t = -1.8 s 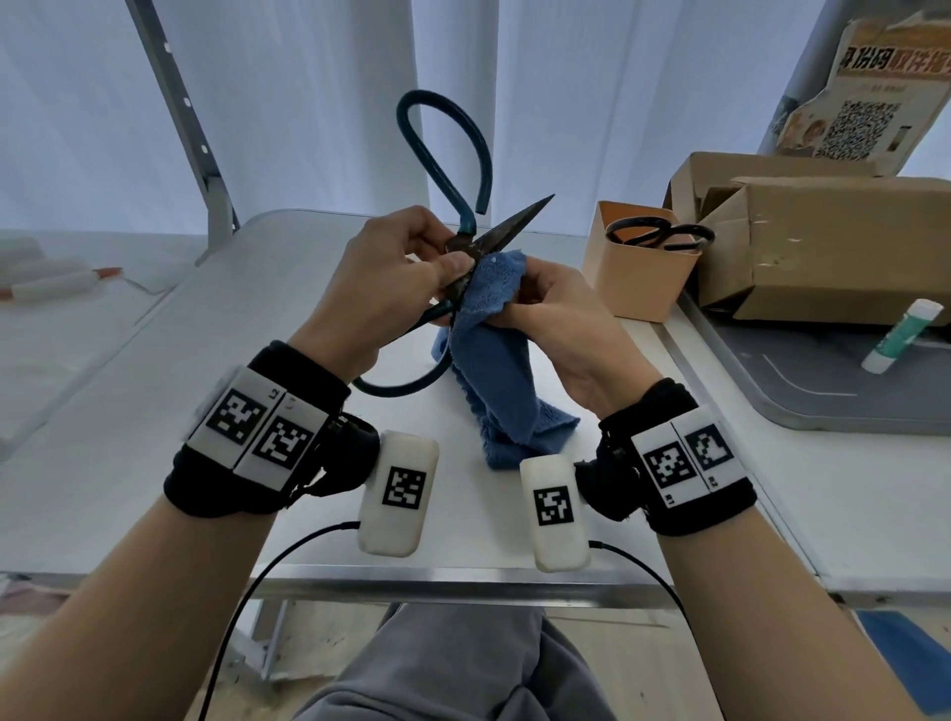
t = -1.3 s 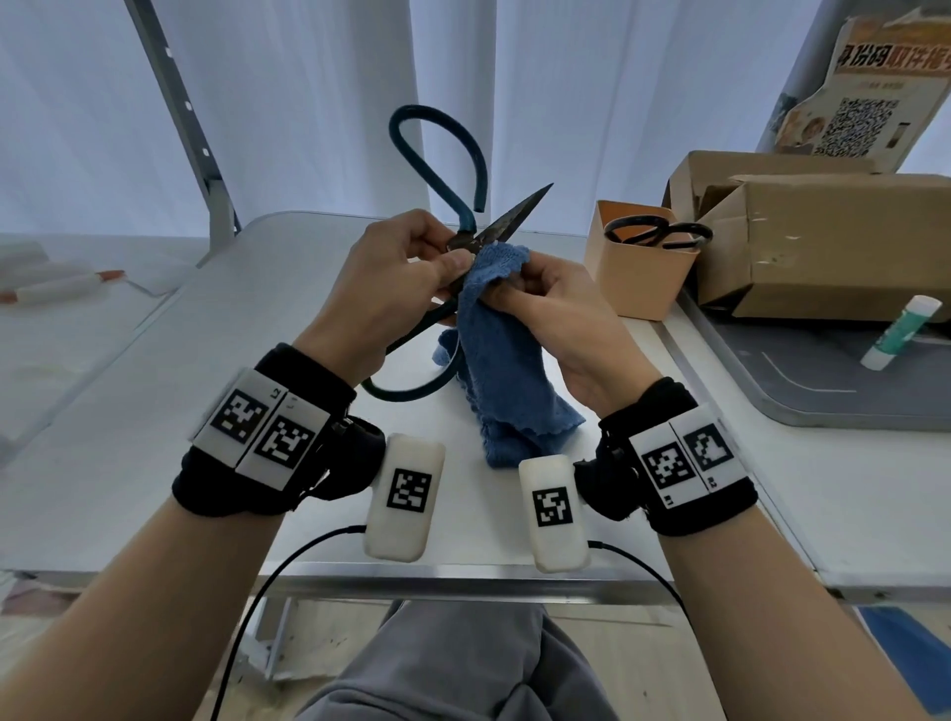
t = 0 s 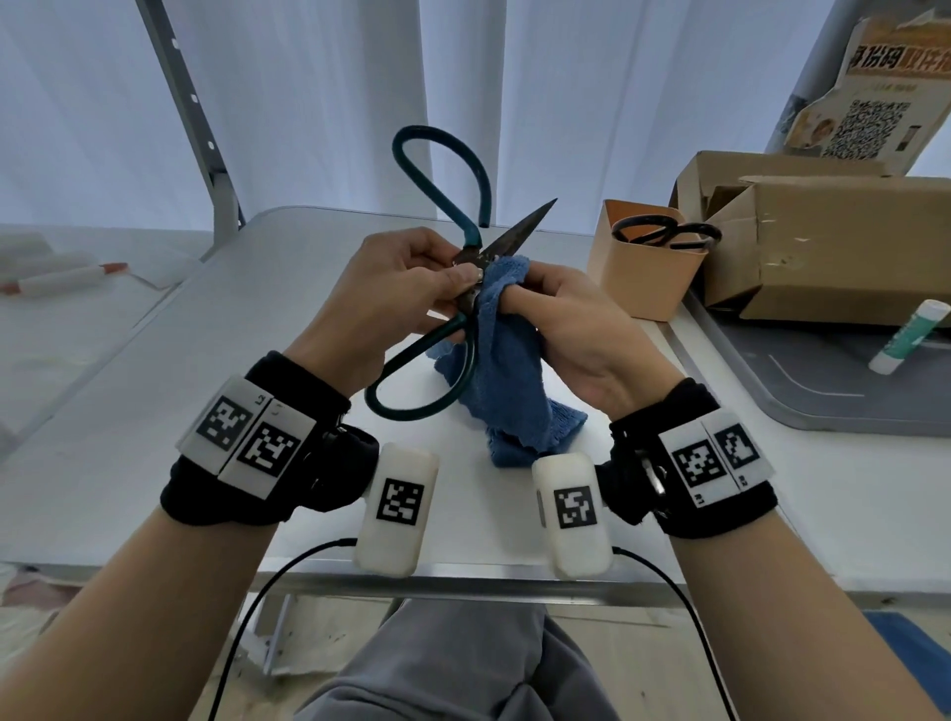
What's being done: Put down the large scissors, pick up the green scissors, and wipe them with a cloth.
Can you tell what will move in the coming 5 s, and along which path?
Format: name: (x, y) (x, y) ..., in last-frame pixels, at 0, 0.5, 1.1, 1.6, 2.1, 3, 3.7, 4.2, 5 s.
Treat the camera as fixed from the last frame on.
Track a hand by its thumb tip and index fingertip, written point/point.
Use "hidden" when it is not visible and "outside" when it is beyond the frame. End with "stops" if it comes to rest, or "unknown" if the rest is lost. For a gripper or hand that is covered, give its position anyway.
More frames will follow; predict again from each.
green-handled scissors: (475, 266) (485, 268) (468, 274) (472, 274) (470, 280) (476, 277) (450, 275) (456, 271) (469, 200)
blue cloth: (510, 369) (522, 372) (518, 371) (521, 371) (521, 373) (519, 376) (525, 383) (513, 367) (526, 332)
left hand: (473, 270)/(470, 278) (484, 275)/(478, 280) (470, 286)/(454, 290) (472, 287)/(456, 290) (472, 290)/(456, 296) (475, 281)/(467, 290) (438, 259)/(442, 266) (451, 257)/(448, 266) (475, 197)/(463, 195)
right hand: (489, 295)/(470, 286) (495, 304)/(475, 288) (476, 313)/(467, 296) (474, 309)/(468, 298) (479, 307)/(471, 303) (490, 302)/(476, 300) (505, 322)/(489, 321) (482, 268)/(474, 277) (549, 231)/(538, 240)

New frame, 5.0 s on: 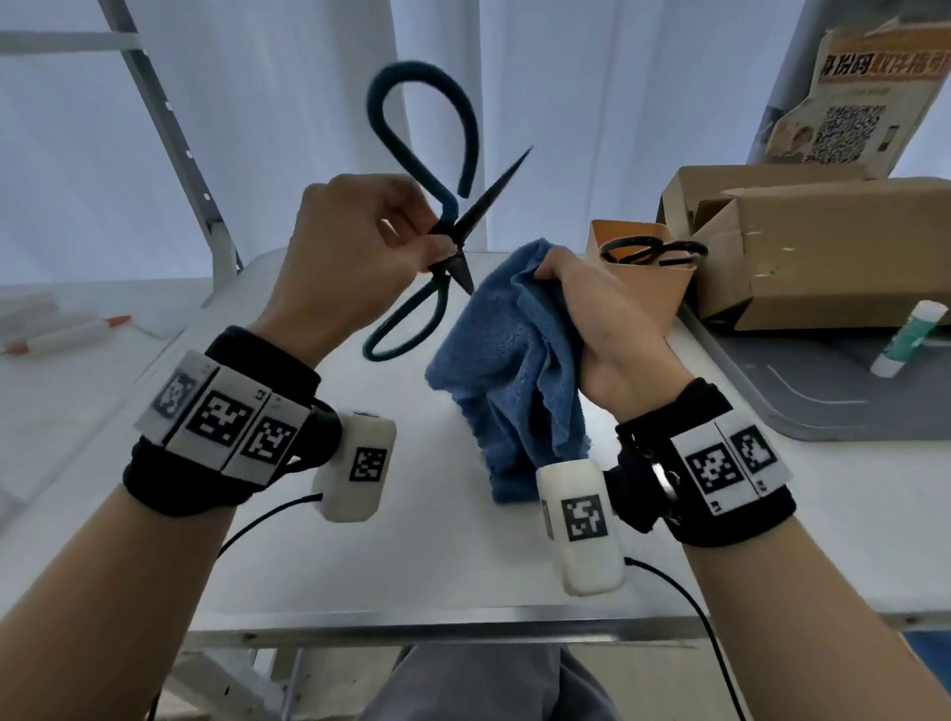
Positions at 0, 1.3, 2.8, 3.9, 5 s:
green-handled scissors: (450, 242) (498, 272) (414, 264) (393, 286) (445, 299)
blue cloth: (517, 364) (505, 382) (536, 402) (498, 383) (500, 420)
left hand: (455, 239)/(444, 238) (426, 279)/(431, 308) (409, 247)/(419, 245) (385, 265)/(373, 259) (434, 282)/(436, 256)
right hand: (532, 264)/(521, 275) (540, 281)/(497, 280) (578, 305)/(575, 308) (466, 276)/(475, 274) (441, 328)/(454, 324)

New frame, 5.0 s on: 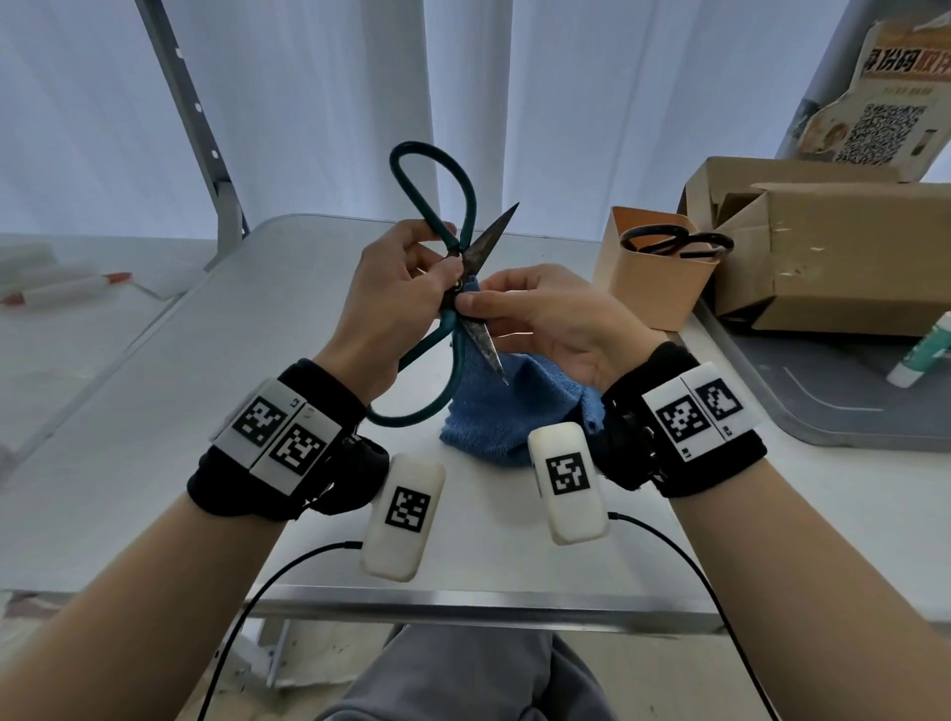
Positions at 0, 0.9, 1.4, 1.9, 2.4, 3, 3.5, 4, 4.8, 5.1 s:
green-handled scissors: (464, 275) (475, 275) (468, 275) (485, 268) (527, 256) (502, 265) (475, 282) (465, 296) (465, 296) (454, 295)
left hand: (454, 256)/(456, 230) (441, 259)/(449, 258) (434, 242)/(460, 259) (448, 243)/(467, 280) (493, 353)/(498, 354) (463, 382)/(467, 348) (449, 275)/(474, 282) (471, 279)/(469, 285) (470, 277)/(467, 282) (458, 276)/(458, 283)
right hand: (459, 306)/(472, 302) (481, 302)/(486, 294) (475, 303)/(486, 293) (497, 292)/(514, 285) (534, 277)/(556, 275) (512, 286)/(536, 281) (490, 302)/(502, 286) (477, 302)/(484, 298) (484, 323)/(488, 319) (493, 333)/(496, 332)

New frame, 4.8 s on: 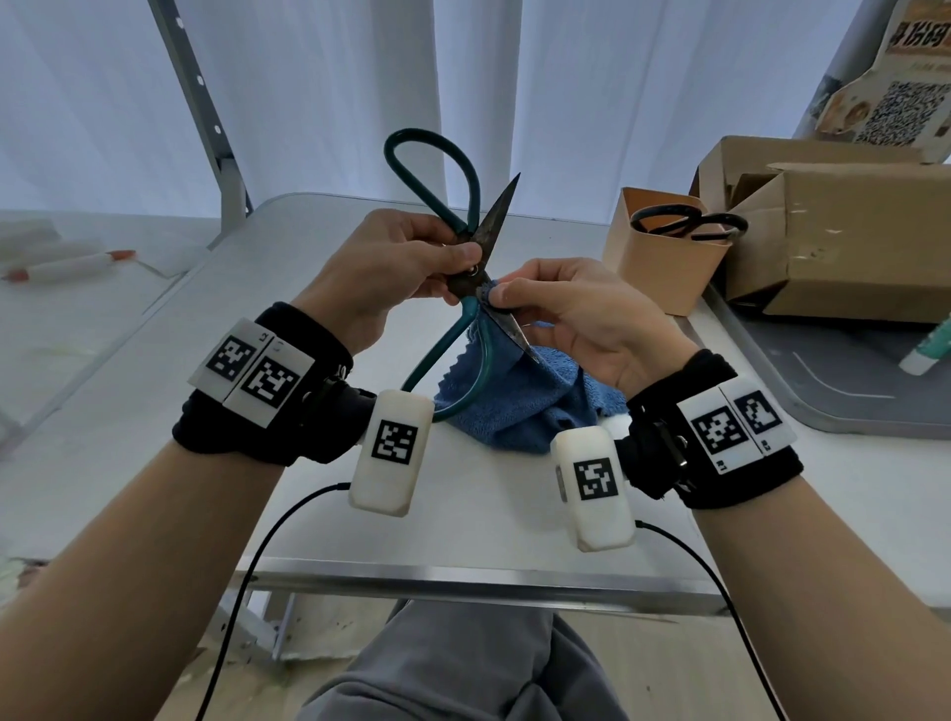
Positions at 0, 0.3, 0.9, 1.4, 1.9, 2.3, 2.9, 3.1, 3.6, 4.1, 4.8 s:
green-handled scissors: (471, 274) (460, 273) (430, 262) (409, 246) (395, 245) (409, 261) (440, 269) (454, 277) (446, 271) (441, 271) (437, 269)
blue cloth: (525, 392) (521, 397) (523, 381) (516, 384) (489, 396) (506, 370) (500, 381) (500, 387) stops
left hand: (476, 254)/(473, 259) (464, 254)/(464, 260) (438, 240)/(439, 248) (416, 221)/(418, 230) (400, 221)/(401, 229) (417, 237)/(420, 251) (451, 250)/(449, 270) (473, 253)/(466, 272) (487, 242)/(433, 225) (476, 241)/(425, 228) (478, 222)/(428, 196)
right hand: (490, 301)/(495, 298) (499, 313)/(503, 311) (524, 276)/(539, 270) (512, 310)/(493, 280) (475, 344)/(451, 346) (481, 290)/(493, 304) (469, 304)/(465, 292) (464, 315)/(468, 295) (454, 319)/(465, 301) (451, 307)/(457, 325) (453, 293)/(442, 299)

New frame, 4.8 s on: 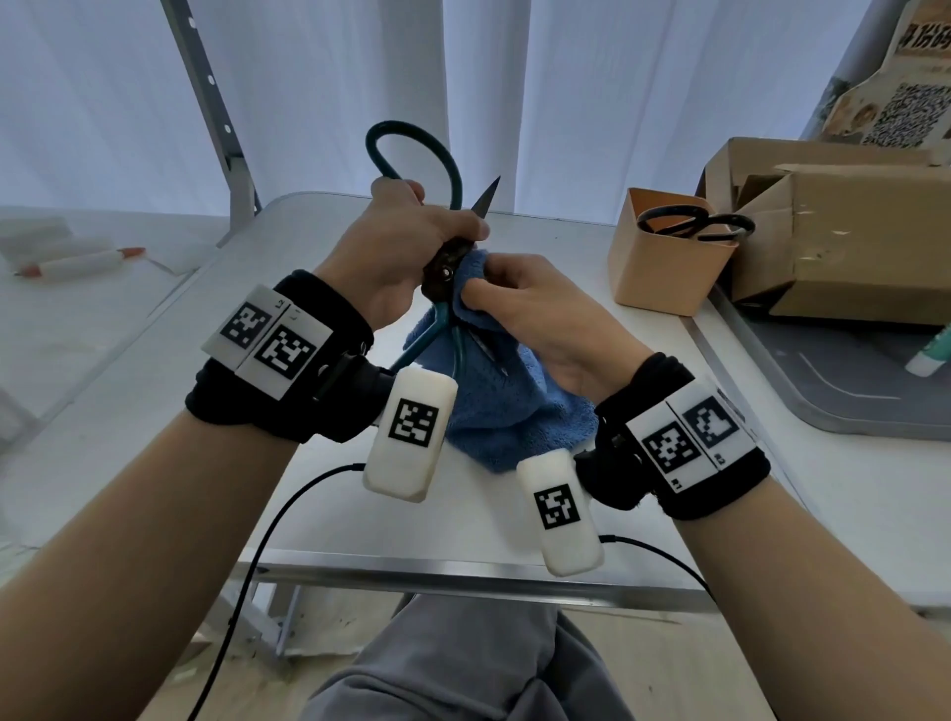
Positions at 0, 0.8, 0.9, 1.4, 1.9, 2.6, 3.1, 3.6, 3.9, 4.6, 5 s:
green-handled scissors: (446, 268) (477, 259) (478, 260) (460, 261) (463, 256) (467, 260) (469, 260) (471, 261) (469, 266) (477, 278) (475, 274)
blue cloth: (501, 384) (514, 382) (516, 381) (518, 358) (517, 369) (513, 370) (514, 371) (512, 369) (513, 370) (513, 381) (514, 381)
left hand: (487, 221)/(437, 196) (483, 251)/(475, 228) (483, 254)/(474, 230) (466, 245)/(453, 224) (464, 244)/(453, 216) (469, 243)/(460, 224) (476, 240)/(467, 227) (478, 242)/(471, 228) (473, 247)/(464, 233) (479, 262)/(472, 246) (478, 257)/(469, 240)
right hand: (462, 291)/(450, 297) (487, 280)/(477, 292) (491, 282)/(481, 294) (521, 258)/(504, 278) (481, 298)/(481, 278) (476, 293)/(482, 276) (474, 293)/(487, 260) (470, 295)/(486, 269) (477, 301)/(482, 271) (483, 317)/(491, 287) (483, 313)/(496, 288)

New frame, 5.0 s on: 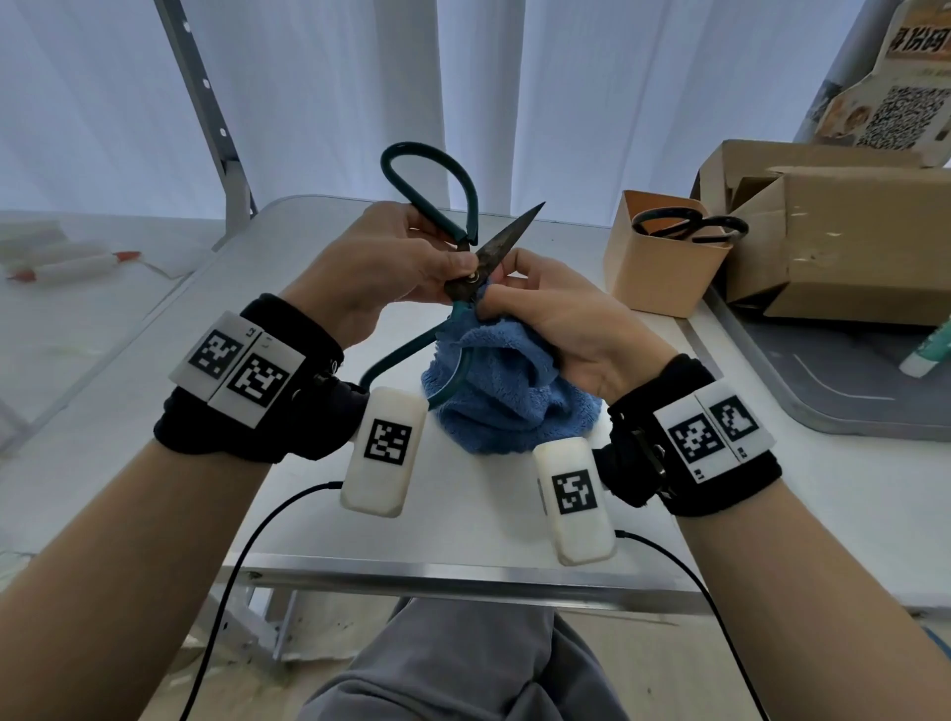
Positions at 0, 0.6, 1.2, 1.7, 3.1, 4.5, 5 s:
green-handled scissors: (470, 277) (440, 257) (451, 266) (447, 268) (417, 247) (458, 274) (461, 280)
blue cloth: (508, 384) (507, 355) (498, 359) (499, 363) (507, 345) (496, 360) (500, 368)
left hand: (472, 259)/(463, 243) (447, 241)/(442, 228) (454, 253)/(449, 239) (451, 254)/(451, 243) (419, 228)/(420, 220) (458, 261)/(446, 245) (462, 262)/(449, 246)
right hand: (477, 316)/(490, 290) (503, 262)/(482, 273) (467, 307)/(496, 289) (472, 311)/(503, 296) (515, 254)/(519, 251) (467, 306)/(471, 305) (473, 313)/(485, 318)

